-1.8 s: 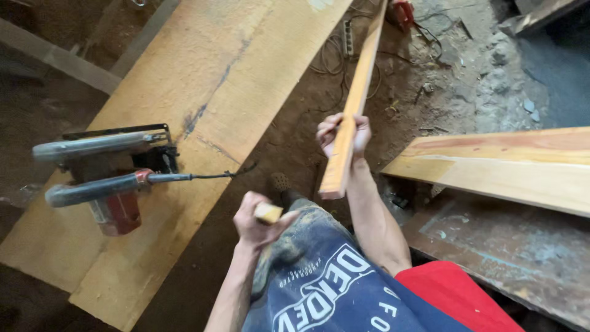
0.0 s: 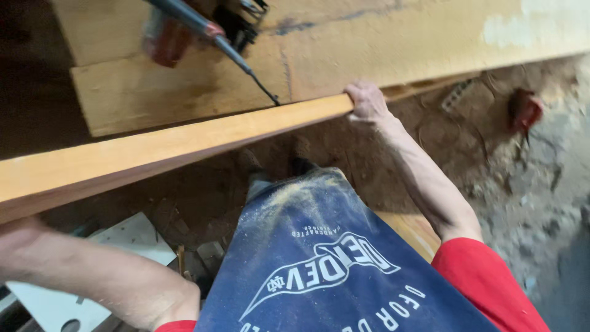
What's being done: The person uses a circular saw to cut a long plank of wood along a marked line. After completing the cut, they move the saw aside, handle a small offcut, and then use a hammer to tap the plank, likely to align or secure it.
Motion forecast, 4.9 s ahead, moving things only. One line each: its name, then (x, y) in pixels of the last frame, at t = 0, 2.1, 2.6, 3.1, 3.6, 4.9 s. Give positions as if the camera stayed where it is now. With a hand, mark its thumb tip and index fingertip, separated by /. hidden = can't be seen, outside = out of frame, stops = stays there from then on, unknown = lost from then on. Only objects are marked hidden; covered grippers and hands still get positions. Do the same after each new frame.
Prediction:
long narrow wood strip: (240, 131) outside outside outside outside hidden
right hand: (349, 112)/(346, 89) outside outside outside outside (185, 281)/(185, 276)

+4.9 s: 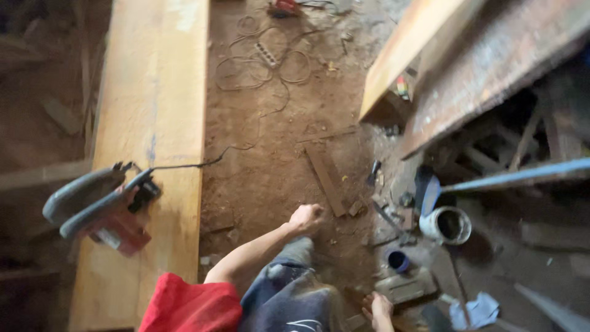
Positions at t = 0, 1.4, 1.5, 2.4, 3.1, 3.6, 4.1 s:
grey and red circular saw: (101, 210) (111, 186) (132, 158) (341, 103) (333, 119) (325, 75) hidden
long wide yellow plank: (152, 129) (152, 129) (152, 129) (152, 129) (152, 129) (152, 129) (173, 4)
left hand: (322, 216)/(323, 208) (228, 211)/(223, 211) (233, 205)/(228, 203) (297, 88)/(295, 90) (308, 108)/(306, 110) (258, 12)/(252, 2) (214, 17)/outside
right hand: (373, 283)/(369, 284) (126, 206)/(123, 206) (143, 175)/(140, 174) (333, 111)/(343, 110) (330, 129)/(335, 128) (297, 80)/(298, 82) outside

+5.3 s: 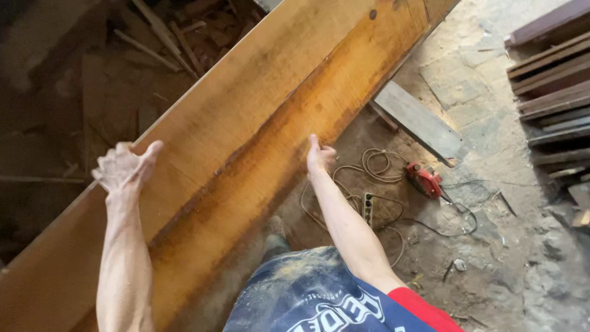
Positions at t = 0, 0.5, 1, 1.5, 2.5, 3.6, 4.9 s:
long wide yellow plank: (235, 161) (258, 152) (257, 164) (265, 189) (373, 184) (309, 136) (403, 64)
left hand: (157, 147)/(129, 150) (191, 147)/(179, 150) (213, 136)/(193, 141) (235, 153)/(210, 151) (457, 237)/(455, 202) (381, 192)/(364, 166) (524, 151)/(516, 156)
right hand: (313, 139)/(330, 150) (322, 136)/(335, 142) (336, 131)/(335, 130) (353, 167)/(345, 170) (546, 307)/(528, 289) (435, 230)/(431, 228) (531, 179)/(528, 179)

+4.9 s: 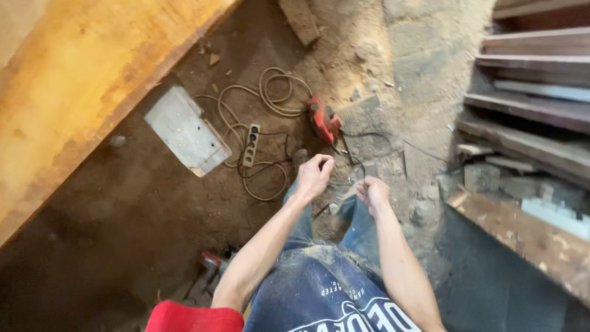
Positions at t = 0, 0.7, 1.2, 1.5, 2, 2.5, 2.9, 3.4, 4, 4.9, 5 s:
red electric planer: (324, 120) (323, 118) (328, 123) (351, 134) outside outside outside outside outside outside outside
left hand: (330, 160)/(329, 160) (341, 164)/(348, 167) (321, 177)/(319, 178) (335, 195)/(317, 187) (322, 206)/(325, 207) (297, 91)/(299, 93) outside/(338, 8) outside outside outside outside
right hand: (364, 177)/(363, 175) (326, 123)/(333, 119) (319, 122)/(324, 121) (366, 110)/(348, 116) outside outside outside outside outside outside outside

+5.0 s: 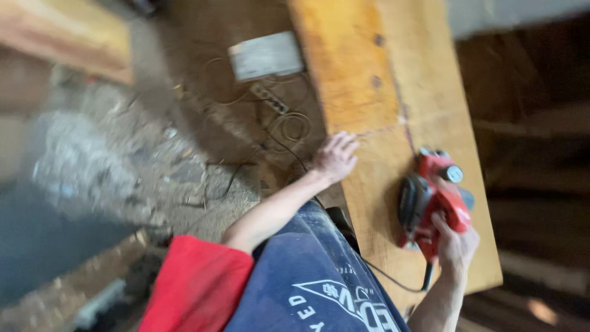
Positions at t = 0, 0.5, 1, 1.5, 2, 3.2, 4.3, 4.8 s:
red electric planer: (435, 203) (436, 203) (424, 180) stops
left hand: (356, 157)/(357, 142) (283, 180)/(287, 178) (189, 211)/(199, 208) (113, 179)/(124, 183) (107, 71)/(115, 81) outside outside outside
right hand: (436, 215)/(442, 209) (439, 214)/(445, 208) (338, 149)/(350, 138) (223, 120)/(232, 113) outside outside outside outside

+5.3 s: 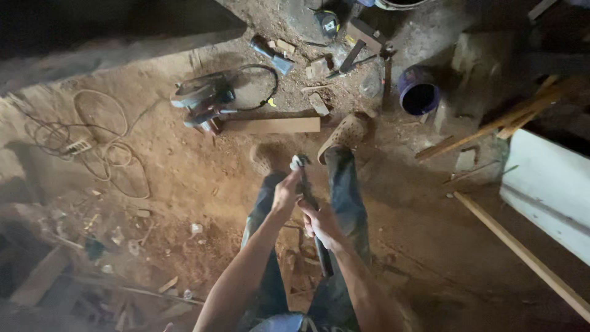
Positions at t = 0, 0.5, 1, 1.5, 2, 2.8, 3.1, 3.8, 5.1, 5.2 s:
claw hammer with black handle: (311, 207) (298, 248) (194, 330) outside outside outside outside outside outside outside
left hand: (295, 170)/(305, 176) (276, 224)/(290, 227) (174, 304)/(192, 296) outside outside outside outside outside outside outside
right hand: (301, 203)/(301, 207) (285, 251)/(289, 253) outside (156, 280)/(165, 268) (91, 263)/(106, 250) outside outside outside outside outside

